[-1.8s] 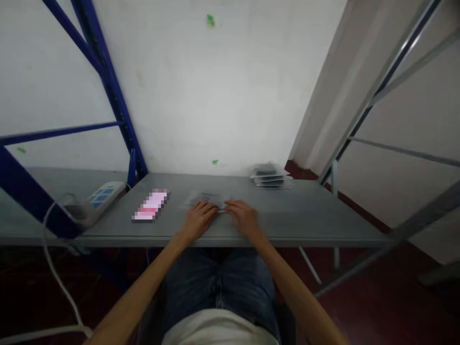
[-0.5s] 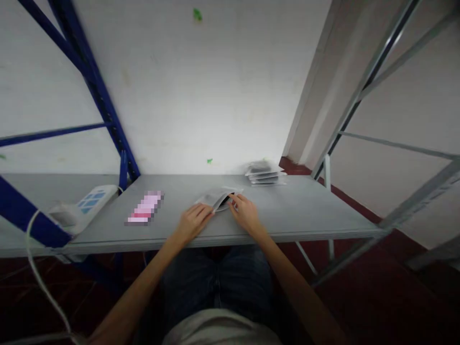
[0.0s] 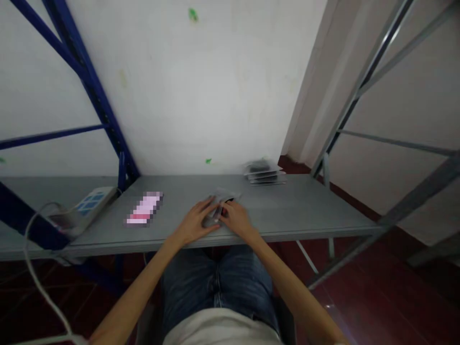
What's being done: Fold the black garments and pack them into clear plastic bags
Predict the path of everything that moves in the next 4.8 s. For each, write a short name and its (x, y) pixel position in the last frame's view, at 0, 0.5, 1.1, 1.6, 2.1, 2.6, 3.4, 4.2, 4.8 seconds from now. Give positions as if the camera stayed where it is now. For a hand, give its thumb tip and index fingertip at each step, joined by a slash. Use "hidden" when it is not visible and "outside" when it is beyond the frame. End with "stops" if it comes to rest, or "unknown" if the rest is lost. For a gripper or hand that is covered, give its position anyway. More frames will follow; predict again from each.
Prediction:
clear plastic zip bag: (219, 201) (212, 200) (197, 195) (221, 194) (218, 195) (247, 193) (284, 201) stops
black garment: (222, 205) (228, 208) (219, 202) (219, 203) (219, 205) (219, 205) (224, 201) (207, 203) (212, 203)
left hand: (218, 226)/(219, 205) (214, 220)/(216, 206) (198, 204)/(202, 199) (208, 213)/(212, 212) (209, 212)/(213, 210) (205, 208)/(208, 204) (211, 216)/(217, 205) (203, 210)/(197, 192) (189, 206)/(180, 194)
right hand: (217, 215)/(218, 211) (238, 215)/(235, 210) (232, 215)/(224, 203) (207, 212)/(206, 211) (232, 202)/(233, 204) (272, 200)/(273, 200) (234, 201)/(234, 203) (225, 205)/(218, 199) (236, 207)/(233, 202)

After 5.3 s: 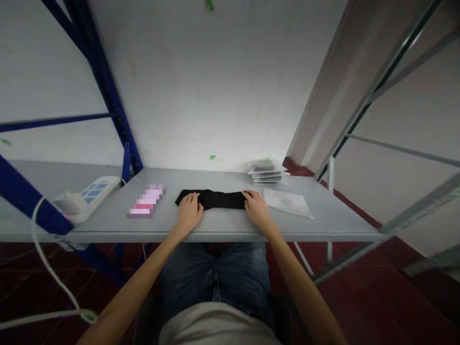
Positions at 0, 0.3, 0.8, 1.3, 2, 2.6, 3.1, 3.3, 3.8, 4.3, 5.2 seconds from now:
black garment: (217, 199) (217, 199) (220, 203) (219, 208) (221, 199) (216, 178) (217, 177) (215, 175) (208, 182) (218, 188) (218, 188)
left hand: (200, 204)/(202, 194) (199, 201)/(199, 191) (197, 211)/(199, 207) (200, 213)/(198, 210) (209, 188)/(209, 189) (208, 179)/(211, 179) (193, 194)/(200, 191) (193, 189)/(198, 182) (216, 196)/(215, 187) (215, 198)/(214, 187) (225, 191)/(222, 179)
right hand: (247, 201)/(240, 192) (250, 201)/(244, 192) (250, 218)/(252, 218) (249, 220)/(252, 215) (247, 204)/(246, 200) (238, 179)/(234, 177) (232, 191)/(231, 184) (232, 190)/(232, 183) (225, 194)/(227, 187) (225, 198)/(229, 188) (244, 172)/(240, 170)

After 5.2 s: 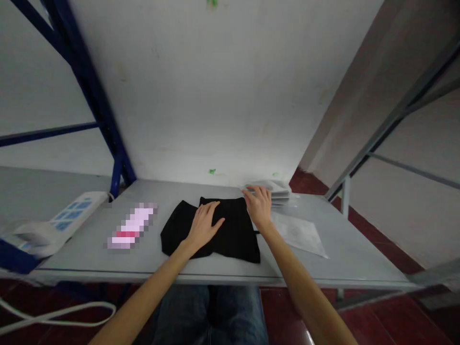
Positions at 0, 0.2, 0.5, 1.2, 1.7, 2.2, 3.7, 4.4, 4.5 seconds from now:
clear plastic zip bag: (263, 189) (233, 206) (231, 210) (230, 210) (229, 209) (222, 209) (215, 213) (213, 214) (219, 213)
black garment: hidden (231, 207) (230, 211) (229, 211) (229, 214) (227, 217) (220, 223) stops
left hand: (223, 218)/(220, 203) (217, 218)/(219, 212) (211, 224)/(216, 220) (208, 222)/(216, 218) (208, 218)/(213, 213) (214, 223)/(219, 218) (197, 218)/(195, 207) (222, 232)/(227, 230) (217, 229)/(220, 228)
right hand: (246, 195)/(241, 192) (222, 218)/(216, 215) (217, 226)/(215, 226) (230, 220)/(228, 221) (250, 218)/(246, 216) (232, 222)/(230, 210) (242, 222)/(238, 218) (237, 230)/(231, 227) (246, 226)/(240, 224)

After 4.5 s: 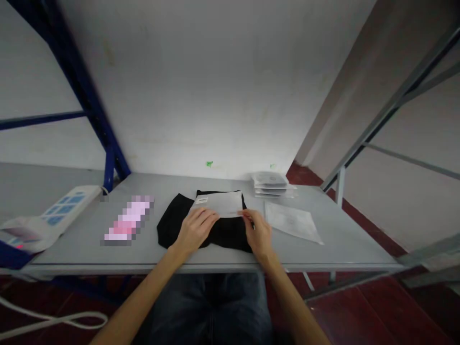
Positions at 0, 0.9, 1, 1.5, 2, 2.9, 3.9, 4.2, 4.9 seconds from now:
clear plastic zip bag: (218, 204) (268, 205) (288, 208) (299, 217) (299, 221) stops
black garment: (219, 211) (219, 211) (219, 211) (219, 211) (222, 215) (218, 211) (216, 208) (210, 213) (209, 214)
left hand: (215, 220)/(219, 219) (215, 225)/(217, 222) (212, 225)/(212, 221) (210, 229)/(209, 222) (211, 230)/(212, 223) (215, 226)/(211, 216) (200, 214)/(198, 207) (181, 210)/(170, 203) (176, 210)/(171, 195)
right hand: (244, 216)/(239, 214) (265, 222)/(257, 214) (280, 220)/(274, 213) (296, 231)/(292, 219) (243, 224)/(245, 213) (234, 204)/(230, 197) (240, 209)/(241, 209) (245, 216)/(246, 213) (245, 211)/(247, 206)

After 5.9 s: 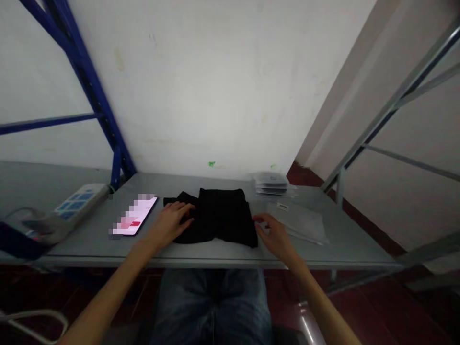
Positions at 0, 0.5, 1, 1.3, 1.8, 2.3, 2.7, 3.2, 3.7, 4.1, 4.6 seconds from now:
black garment: (212, 220) (219, 212) (219, 210) (216, 213) (214, 215) (208, 215) (216, 214) stops
left hand: (191, 218)/(195, 213) (202, 190)/(202, 189) (211, 207)/(211, 200) (211, 211)/(210, 200) (176, 213)/(180, 207) (193, 193)/(195, 191) (206, 214)/(205, 199) (205, 211)/(204, 197) (204, 212)/(202, 198) (209, 211)/(211, 202) (221, 228)/(224, 215)
right hand: (257, 225)/(251, 220) (248, 190)/(247, 189) (219, 207)/(223, 198) (215, 226)/(224, 207) (215, 228)/(227, 207) (218, 226)/(227, 206) (209, 218)/(216, 203) (212, 229)/(223, 205) (225, 230)/(233, 209) (266, 203)/(268, 190) (291, 193)/(289, 189)

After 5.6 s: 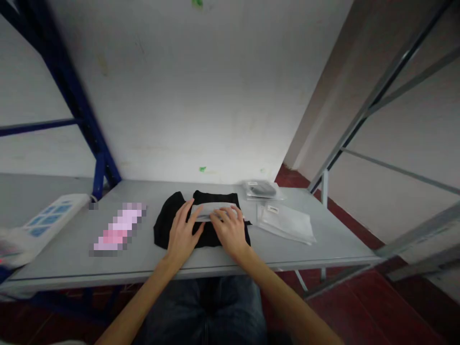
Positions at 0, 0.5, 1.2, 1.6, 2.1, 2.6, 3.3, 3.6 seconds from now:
clear plastic zip bag: (214, 211) (214, 214) (213, 215) (220, 218) (213, 214) (213, 206) (209, 200) (220, 204)
black garment: (214, 213) (216, 215) (216, 216) (219, 218) (222, 221) (215, 208) (217, 216) (217, 215)
left hand: (201, 222)/(203, 206) (203, 224)/(209, 215) (213, 225)/(220, 226) (196, 221)/(198, 220) (209, 229)/(212, 224) (195, 215)/(198, 208) (193, 211)/(192, 211) (212, 225)/(213, 226)
right hand: (215, 219)/(209, 215) (243, 227)/(236, 225) (242, 221)/(237, 222) (248, 222)/(239, 218) (228, 229)/(222, 217) (235, 209)/(225, 202) (240, 213)/(229, 213) (217, 226)/(212, 221)

